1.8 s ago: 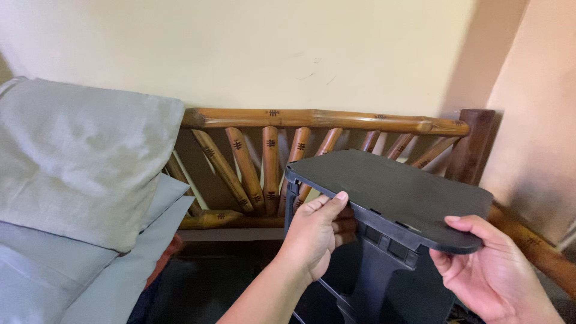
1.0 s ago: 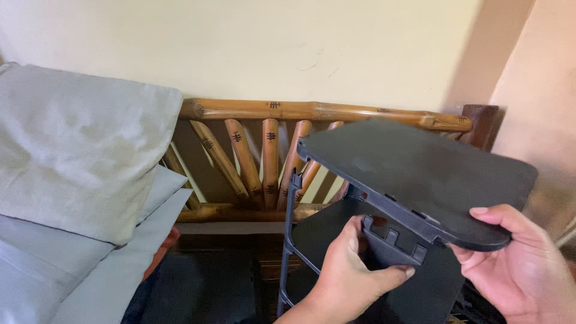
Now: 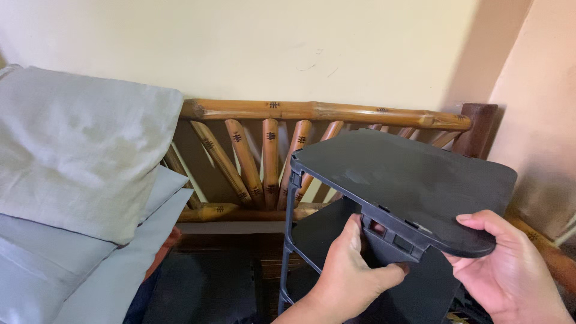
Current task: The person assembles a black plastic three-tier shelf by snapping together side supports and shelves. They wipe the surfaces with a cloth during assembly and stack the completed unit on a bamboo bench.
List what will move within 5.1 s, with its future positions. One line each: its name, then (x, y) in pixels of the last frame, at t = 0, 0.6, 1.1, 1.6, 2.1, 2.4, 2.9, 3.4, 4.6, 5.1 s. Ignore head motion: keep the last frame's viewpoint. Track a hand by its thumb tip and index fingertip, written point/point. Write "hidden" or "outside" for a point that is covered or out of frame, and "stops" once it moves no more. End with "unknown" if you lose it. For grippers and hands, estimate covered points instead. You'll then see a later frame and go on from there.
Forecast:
black plastic shelf panel: (410, 184) (407, 190) (408, 192) (408, 189) (399, 194) (385, 194) (374, 176) (384, 185) (393, 186) (400, 186)
black plastic tiered shelf unit: (383, 265) (378, 267) (384, 272) (387, 276) (375, 273) (365, 275) (355, 268) (365, 269) (363, 263) (368, 263)
left hand: (408, 267)/(388, 223) (404, 268)/(382, 212) (384, 203)/(390, 213) (386, 210)/(392, 220) (317, 216)/(304, 204) (302, 226)/(301, 211) (298, 242)/(292, 221) (381, 287)/(357, 257) (404, 291)/(385, 248) (404, 296)/(383, 256)
right hand: (466, 216)/(456, 210) (463, 216)/(453, 217) (466, 221)/(452, 216) (474, 222)/(458, 208) (478, 225)/(457, 206) (364, 289)/(398, 266) (404, 244)/(395, 235) (460, 246)/(482, 227) (440, 236)/(399, 206) (447, 237)/(405, 205)

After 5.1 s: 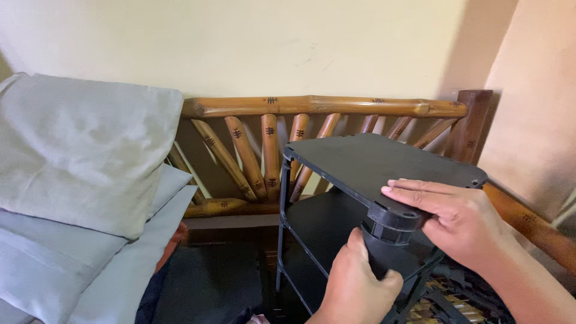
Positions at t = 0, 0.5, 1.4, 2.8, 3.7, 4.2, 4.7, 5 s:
black plastic shelf panel: (385, 171) (386, 171) (389, 173) (386, 166) (392, 170) (392, 160) (384, 137) (385, 135)
black plastic tiered shelf unit: (360, 245) (360, 246) (362, 248) (360, 243) (366, 249) (367, 242) (375, 240) (378, 239)
left hand: (392, 272)/(373, 238) (393, 271)/(378, 237) (397, 274)/(388, 237) (391, 241)/(366, 208) (387, 244)/(368, 207) (397, 241)/(369, 209) (396, 188)/(372, 166) (395, 187)/(379, 164)
right hand: (431, 216)/(390, 188) (430, 217)/(386, 189) (440, 218)/(395, 193) (414, 214)/(381, 182) (416, 212)/(380, 183) (420, 207)/(383, 178) (420, 155)/(387, 131) (417, 157)/(390, 135)

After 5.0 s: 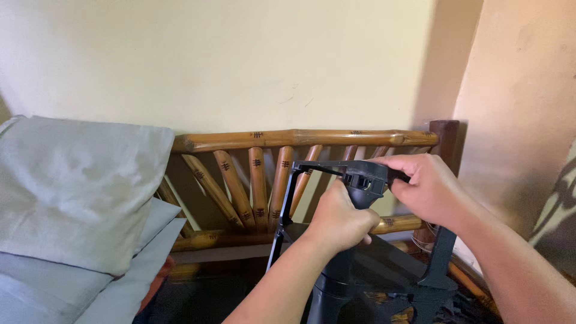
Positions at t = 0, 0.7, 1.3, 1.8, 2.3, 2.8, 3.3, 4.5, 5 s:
black plastic shelf panel: (364, 167) (370, 166) (370, 168) (368, 169) (373, 175) (371, 176) (366, 183) (377, 204) (363, 200)
black plastic tiered shelf unit: (362, 267) (362, 266) (364, 268) (365, 270) (365, 272) (363, 272) (365, 276) (362, 285) (350, 277)
left hand: (375, 217)/(361, 194) (383, 222)/(356, 205) (374, 217)/(359, 199) (367, 214)/(351, 192) (355, 219)/(346, 202) (350, 213)/(335, 196) (346, 215)/(337, 195) (383, 274)/(364, 246) (297, 260)/(282, 236)
right hand: (395, 186)/(369, 167) (398, 184)/(373, 161) (395, 186)/(369, 166) (388, 186)/(358, 164) (377, 188)/(354, 166) (376, 190)/(351, 170) (367, 203)/(345, 172) (380, 271)/(346, 241) (387, 255)/(401, 235)

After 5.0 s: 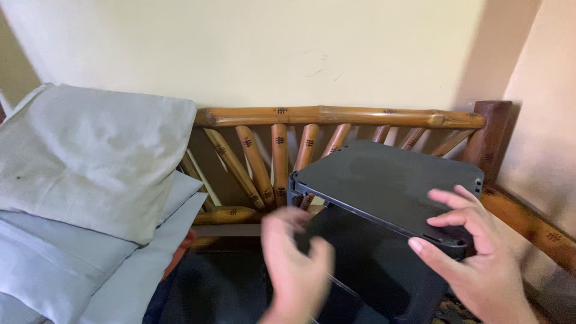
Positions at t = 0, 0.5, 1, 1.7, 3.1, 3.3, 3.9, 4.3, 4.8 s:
black plastic shelf panel: (392, 186) (382, 177) (384, 178) (382, 171) (370, 154) (371, 157) (389, 167) (385, 164) (370, 169)
black plastic tiered shelf unit: (373, 265) (371, 258) (370, 263) (376, 260) (379, 244) (381, 244) (382, 252) (384, 255) (359, 250)
left hand: (317, 244)/(303, 218) (341, 248)/(333, 218) (370, 261)/(340, 235) (373, 248)/(341, 223) (368, 194)/(340, 187) (369, 196)/(339, 188) (359, 202)/(332, 189) (382, 223)/(350, 200) (422, 259)/(391, 240)
right hand: (416, 245)/(434, 226) (456, 225)/(458, 200) (385, 221)/(350, 193) (380, 206)/(352, 181) (381, 165)/(353, 154) (374, 173)/(339, 152) (366, 191)/(333, 165) (388, 200)/(354, 177) (393, 188)/(388, 202)

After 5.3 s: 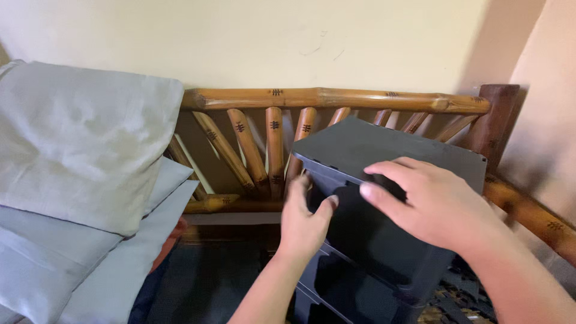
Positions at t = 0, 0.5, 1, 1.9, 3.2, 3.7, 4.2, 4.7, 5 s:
black plastic shelf panel: (392, 157) (374, 170) (373, 156) (363, 140) (385, 147) (411, 154) (404, 162) (385, 162) (382, 165)
black plastic tiered shelf unit: (373, 248) (371, 258) (372, 247) (367, 230) (381, 239) (386, 247) (386, 256) (373, 249) (373, 248)
left hand: (333, 197)/(311, 173) (358, 233)/(356, 235) (362, 221)/(367, 228) (349, 183)/(358, 190) (363, 178)/(367, 190) (368, 176)/(368, 198) (354, 196)/(361, 214) (363, 226)/(358, 231) (334, 183)/(347, 187)
right hand: (370, 190)/(373, 172) (401, 224)/(392, 190) (401, 194)/(390, 168) (378, 162)/(369, 145) (400, 161)/(375, 137) (385, 185)/(373, 136) (383, 194)/(359, 159) (386, 220)/(366, 187) (362, 241)/(364, 189)

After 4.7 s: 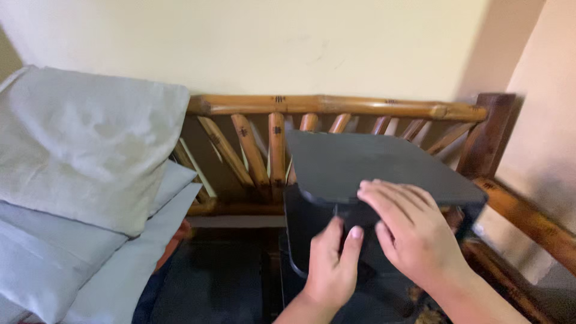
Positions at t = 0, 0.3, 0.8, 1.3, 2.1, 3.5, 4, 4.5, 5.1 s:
black plastic shelf panel: (378, 167) (376, 170) (376, 167) (367, 169) (371, 177) (370, 173) (387, 177) (401, 184) (406, 179)
black plastic tiered shelf unit: (369, 252) (368, 251) (365, 246) (365, 251) (375, 272) (374, 264) (387, 269) (404, 273) (418, 270)
left hand: (358, 230)/(354, 235) (330, 187)/(344, 192) (329, 192)/(343, 199) (317, 189)/(319, 196) (479, 197)/(452, 164) (471, 183)/(449, 165) (455, 229)/(470, 193) (465, 189)/(443, 158) (446, 236)/(430, 179)
right hand: (380, 223)/(360, 191) (357, 243)/(357, 193) (337, 222)/(355, 189) (463, 230)/(462, 222) (393, 279)/(382, 265) (380, 262)/(376, 251) (393, 264)/(385, 255) (357, 266)/(341, 247) (363, 264)/(358, 239)

